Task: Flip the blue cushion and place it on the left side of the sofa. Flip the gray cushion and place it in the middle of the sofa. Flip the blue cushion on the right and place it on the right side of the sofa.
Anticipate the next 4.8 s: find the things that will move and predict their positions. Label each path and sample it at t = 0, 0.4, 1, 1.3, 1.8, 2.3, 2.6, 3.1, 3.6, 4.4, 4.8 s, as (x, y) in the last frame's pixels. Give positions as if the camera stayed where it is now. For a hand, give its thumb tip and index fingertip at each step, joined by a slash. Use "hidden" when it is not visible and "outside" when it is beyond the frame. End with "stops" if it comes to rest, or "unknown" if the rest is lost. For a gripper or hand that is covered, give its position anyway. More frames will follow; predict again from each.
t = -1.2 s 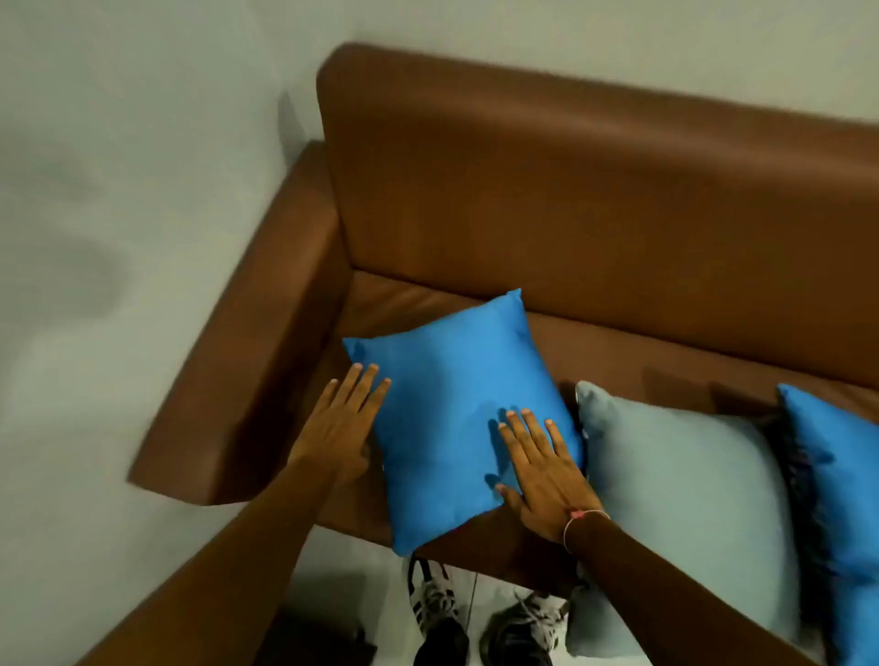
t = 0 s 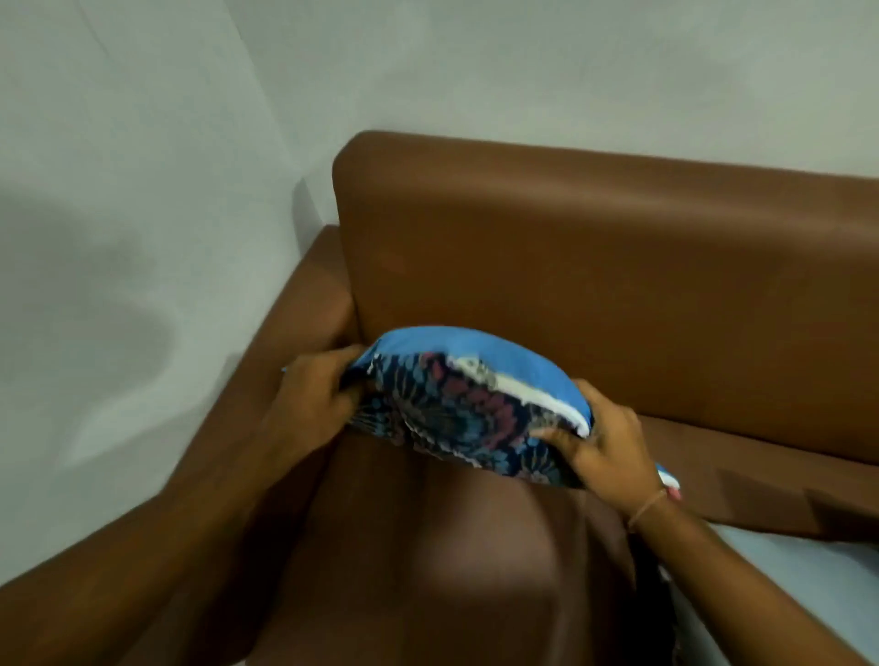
blue cushion with fan pattern: (470, 405) (424, 327) (436, 316) (433, 328) stops
gray and cream floral cushion: (803, 584) (803, 584) (803, 584) (803, 584) outside outside outside (783, 382) (812, 397) (789, 384) (789, 384)
blue cushion with fan pattern: outside outside outside outside outside outside outside outside outside outside (874, 621)
left hand: (370, 378)/(380, 360) (371, 273)/(362, 271) (372, 298)/(348, 264) (556, 516)/(561, 445) (645, 642)/(741, 614) (667, 615)/(735, 582) (742, 496)/(753, 487) (727, 330)/(694, 336) (779, 381)/(772, 332) outside outside
right hand: (530, 424)/(545, 394) (485, 297)/(502, 292) (546, 329)/(579, 305) (718, 465)/(731, 425) outside outside outside outside outside outside outside

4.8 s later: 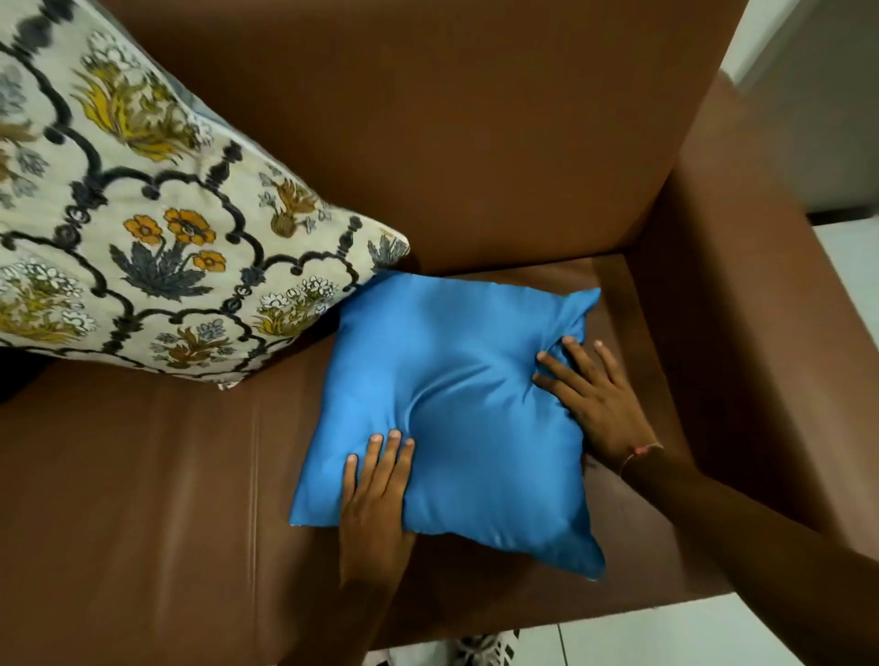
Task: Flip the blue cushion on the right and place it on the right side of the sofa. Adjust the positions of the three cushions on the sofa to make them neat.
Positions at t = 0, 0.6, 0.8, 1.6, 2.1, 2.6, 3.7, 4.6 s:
blue cushion with fan pattern: (460, 412) (553, 247) (537, 195) (547, 214) (616, 186) stops
left hand: (413, 506)/(409, 443) (450, 228)/(445, 203) (454, 154)/(452, 151) (347, 45)/outside outside outside outside (87, 302)/outside
right hand: (568, 402)/(540, 376) (739, 172)/(725, 158) (701, 75)/(691, 93) outside outside outside outside (230, 223)/(244, 147)

